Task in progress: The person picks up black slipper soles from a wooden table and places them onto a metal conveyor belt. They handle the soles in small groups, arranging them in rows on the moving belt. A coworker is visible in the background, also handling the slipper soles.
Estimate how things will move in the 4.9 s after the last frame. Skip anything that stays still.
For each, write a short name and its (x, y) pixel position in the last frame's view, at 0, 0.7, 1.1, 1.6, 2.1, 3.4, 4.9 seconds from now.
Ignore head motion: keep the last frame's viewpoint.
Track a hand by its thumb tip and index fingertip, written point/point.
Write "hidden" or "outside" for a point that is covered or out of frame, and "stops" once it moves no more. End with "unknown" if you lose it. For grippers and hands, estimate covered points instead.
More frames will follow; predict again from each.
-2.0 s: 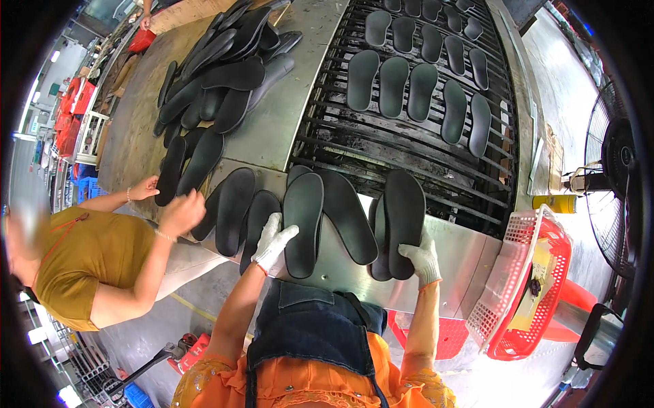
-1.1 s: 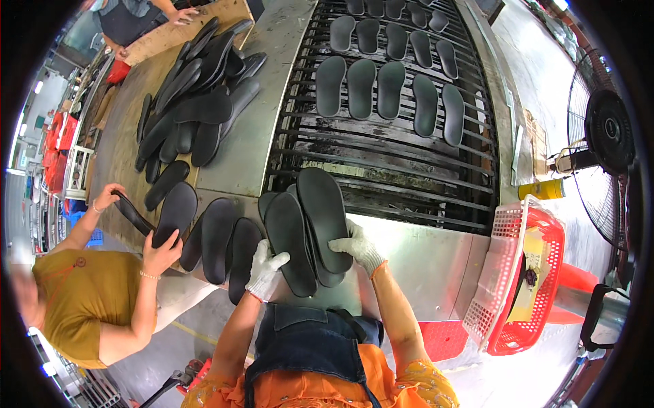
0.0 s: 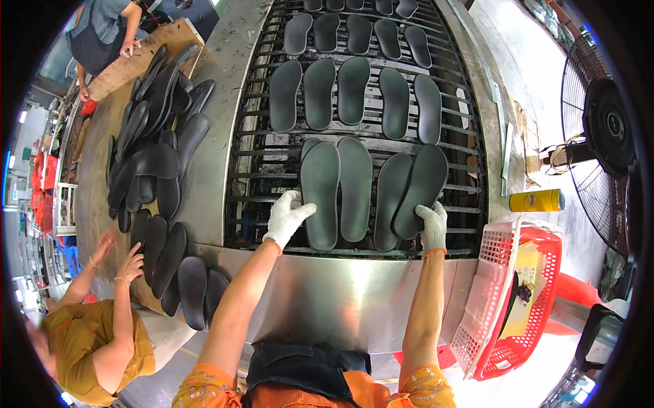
black slipper sole: (320, 194) (307, 192) (294, 187) (281, 169) (266, 149) stops
black slipper sole: (355, 189) (357, 168) (356, 159) (356, 150) (336, 136) stops
black slipper sole: (389, 201) (391, 179) (391, 179) (391, 179) (392, 156) (384, 135) (384, 135)
black slipper sole: (422, 191) (423, 174) stops
black slipper sole: hidden hidden hidden hidden hidden (162, 240) (183, 263)
black slipper sole: hidden hidden hidden hidden hidden (211, 296) (186, 291)
black slipper sole: hidden hidden hidden hidden hidden (250, 288) (207, 278)
left hand: (312, 205)/(304, 199) (289, 197)/(287, 199) (288, 196)/(286, 189) (273, 180)/(272, 174) (270, 193)/(263, 180) (214, 291)/(206, 287) (182, 249)/(174, 247)
right hand: (418, 208)/(419, 199) (341, 210)/(354, 187) (343, 193)/(352, 176) (348, 176)/(360, 166) (371, 179)/(386, 163) (261, 283)/(263, 278) (210, 291)/(214, 277)

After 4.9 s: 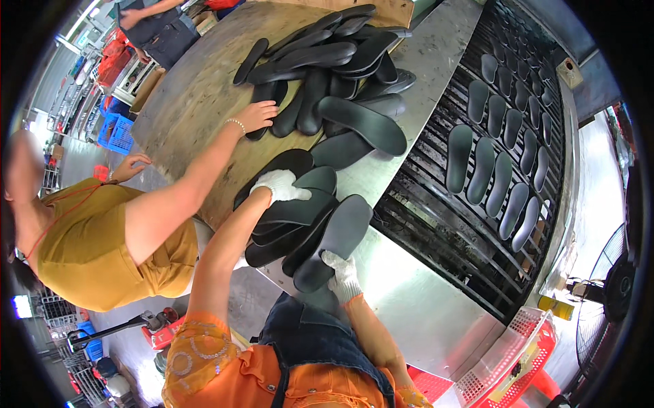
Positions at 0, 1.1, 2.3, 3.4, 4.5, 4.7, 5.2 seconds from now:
black slipper sole: (312, 184) (397, 245) (463, 197) (465, 194) (465, 181) stops
black slipper sole: (291, 208) (374, 278) (446, 224) (473, 217) (495, 205) (488, 194) (488, 194)
black slipper sole: (310, 243) (401, 284) (520, 222) stops
black slipper sole: (335, 241) (413, 286) (509, 269) (524, 247) stops
black slipper sole: hidden hidden hidden hidden (248, 146) (248, 146) (306, 256)
left hand: (308, 196)/(289, 187) (369, 261)/(365, 248) (433, 195)/(422, 200) (434, 201)/(432, 190) (423, 208)/(423, 197) (398, 232)/(396, 220) (335, 254)/(334, 242)
right hand: (323, 253)/(328, 241) (395, 288)/(395, 276) (504, 272)/(504, 273) (440, 232)/(468, 224) (448, 227)/(466, 217) (422, 252)/(435, 239) (345, 285)/(344, 283)

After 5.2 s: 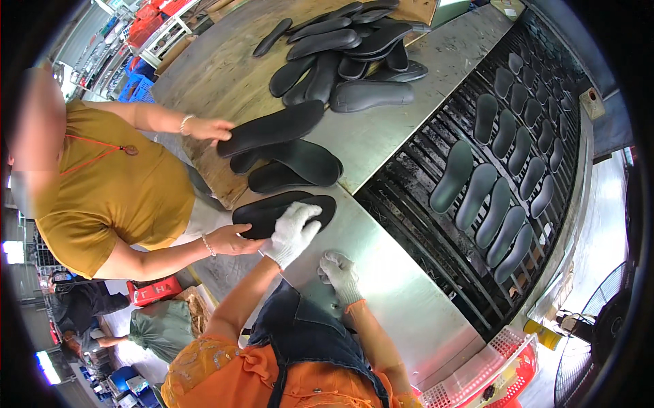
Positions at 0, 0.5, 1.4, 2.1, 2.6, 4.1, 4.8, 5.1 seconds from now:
black slipper sole: (271, 128) (271, 128) (314, 120) (317, 187) (387, 255) (460, 215) (438, 183) (433, 183)
black slipper sole: (296, 159) (296, 159) (296, 159) (309, 211) (383, 261) (466, 210) (455, 204) (455, 204)
black slipper sole: (286, 177) (286, 177) (286, 177) (286, 177) (286, 177) (286, 177) (470, 232) (484, 226)
black slipper sole: (271, 206) (295, 207) (299, 209) (319, 219) (382, 267) (492, 253) stops
black slipper sole: (284, 217) (301, 225) (329, 203) (346, 221) (414, 274) (496, 282) (509, 261) (509, 261)
left hand: (316, 224)/(316, 211) (302, 219)/(288, 203) (314, 140)/(306, 120) (311, 199)/(312, 188) (359, 240)/(362, 224) (430, 198)/(428, 194) (413, 168)/(405, 167) (419, 177)/(411, 167)
right hand: (322, 261)/(323, 260) (301, 234)/(303, 233) (318, 218)/(323, 211) (326, 232)/(335, 224) (395, 278)/(398, 264) (486, 290)/(488, 290) (432, 245)/(457, 238) (448, 243)/(471, 236)

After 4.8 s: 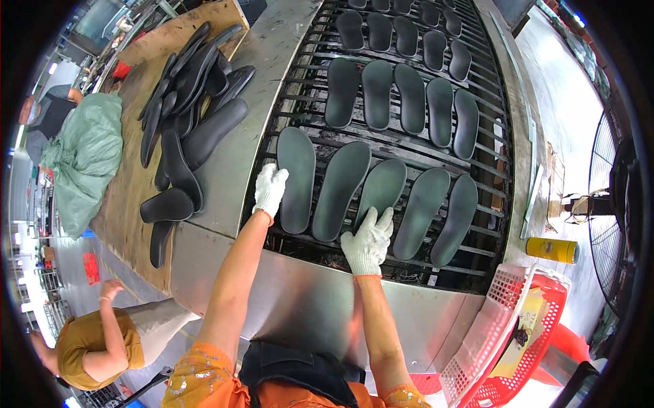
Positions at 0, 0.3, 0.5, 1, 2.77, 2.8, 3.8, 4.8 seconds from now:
black slipper sole: (295, 180) (303, 180) (323, 104) stops
black slipper sole: (380, 199) (383, 189) (380, 190) (395, 120) stops
black slipper sole: hidden hidden hidden hidden (161, 168) (161, 168) (161, 169) (168, 225)
black slipper sole: hidden hidden (162, 244) (162, 244) (194, 273) (195, 274) (217, 269) (182, 240)
black slipper sole: (167, 206) (167, 206) (167, 206) (168, 208) (184, 239) (185, 240) (199, 238) (189, 236)
black slipper sole: hidden hidden (208, 132) (208, 132) (173, 174) (173, 175) (204, 219) (177, 233)
black slipper sole: (180, 168) (180, 168) (180, 168) (180, 168) (195, 171) (196, 172) (232, 227) (200, 231)
left hand: (285, 171)/(281, 173) (300, 174)/(291, 168) (286, 188)/(281, 177) (179, 209)/(167, 196) (181, 247)/(180, 252) (182, 248)/(180, 252) (185, 168)/(169, 148) (185, 257)/(182, 232)
right hand: (351, 234)/(375, 211) (366, 222)/(391, 199) (366, 224)/(385, 202) (264, 229)/(261, 205) (194, 186)/(207, 170) (195, 188)/(208, 173) (232, 244)/(243, 229) (203, 247)/(211, 227)

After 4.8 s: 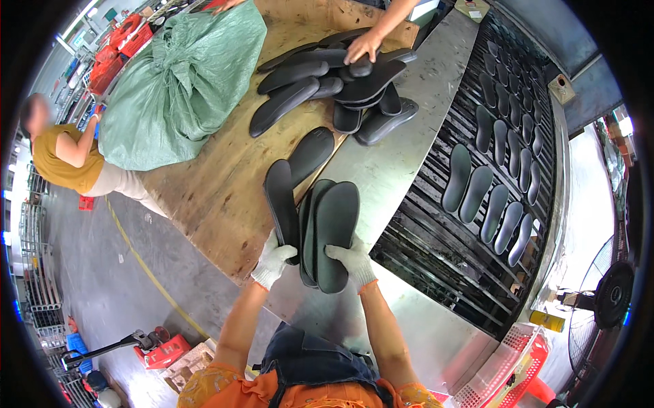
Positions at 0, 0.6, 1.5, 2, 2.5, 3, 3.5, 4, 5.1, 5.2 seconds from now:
black slipper sole: (282, 209) (311, 226) (464, 249) (467, 241) (472, 233) (454, 222) (455, 220) (452, 195) stops
black slipper sole: (305, 235) (327, 245) (456, 278) (463, 270) (470, 214) stops
black slipper sole: (310, 233) (332, 245) (458, 273) (475, 255) stops
black slipper sole: (317, 230) (346, 242) (477, 271) (497, 256) stops
black slipper sole: (335, 235) (364, 251) (485, 287) (487, 282) (498, 275) (503, 283) (511, 265) stops
bunch of black slipper soles: hidden hidden hidden hidden hidden (364, 118) (364, 118) (364, 118) (359, 144) (359, 161)
left hand: (292, 251)/(290, 222) (314, 263)/(314, 245) (429, 268)/(433, 258) (430, 254)/(431, 245) (432, 246)/(435, 235) (420, 233)/(417, 224) (422, 240)/(414, 225) (360, 209)/(354, 193) (337, 149)/(318, 130) (337, 165)/(320, 143)
right hand: (327, 250)/(333, 232) (352, 262)/(351, 251) (467, 289)/(468, 278) (484, 287)/(480, 285) (479, 286)/(497, 277) (490, 295)/(500, 288) (458, 287)/(470, 278) (412, 255)/(419, 245) (376, 158)/(370, 150) (372, 176)/(371, 167)

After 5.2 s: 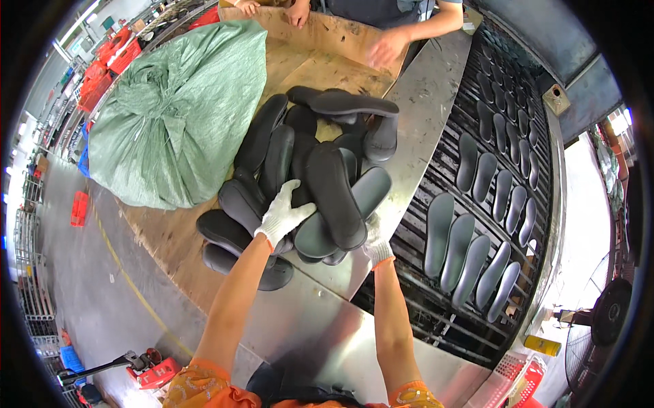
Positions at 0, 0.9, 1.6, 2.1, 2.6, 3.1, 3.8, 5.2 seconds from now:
bunch of black slipper soles: (336, 202) (294, 296) (292, 303) (295, 315) (325, 294) (375, 339) (388, 341) (471, 292)
black slipper sole: hidden hidden (264, 289) (261, 299) (271, 300) (295, 296) stops
black slipper sole: hidden hidden hidden hidden hidden (331, 305) (331, 298) (422, 282)
left hand: (312, 207)/(295, 182) (304, 311)/(267, 272) (267, 309)/(258, 279) (265, 311)/(264, 288) (271, 310)/(272, 293) (292, 308)/(287, 288) (325, 316)/(320, 275) (423, 290)/(424, 272)
right hand: (353, 214)/(352, 203) (314, 314)/(334, 286) (293, 310)/(313, 293) (296, 316)/(311, 298) (331, 293)/(340, 273) (376, 343)/(381, 326) (385, 347)/(389, 324) (466, 297)/(466, 287)

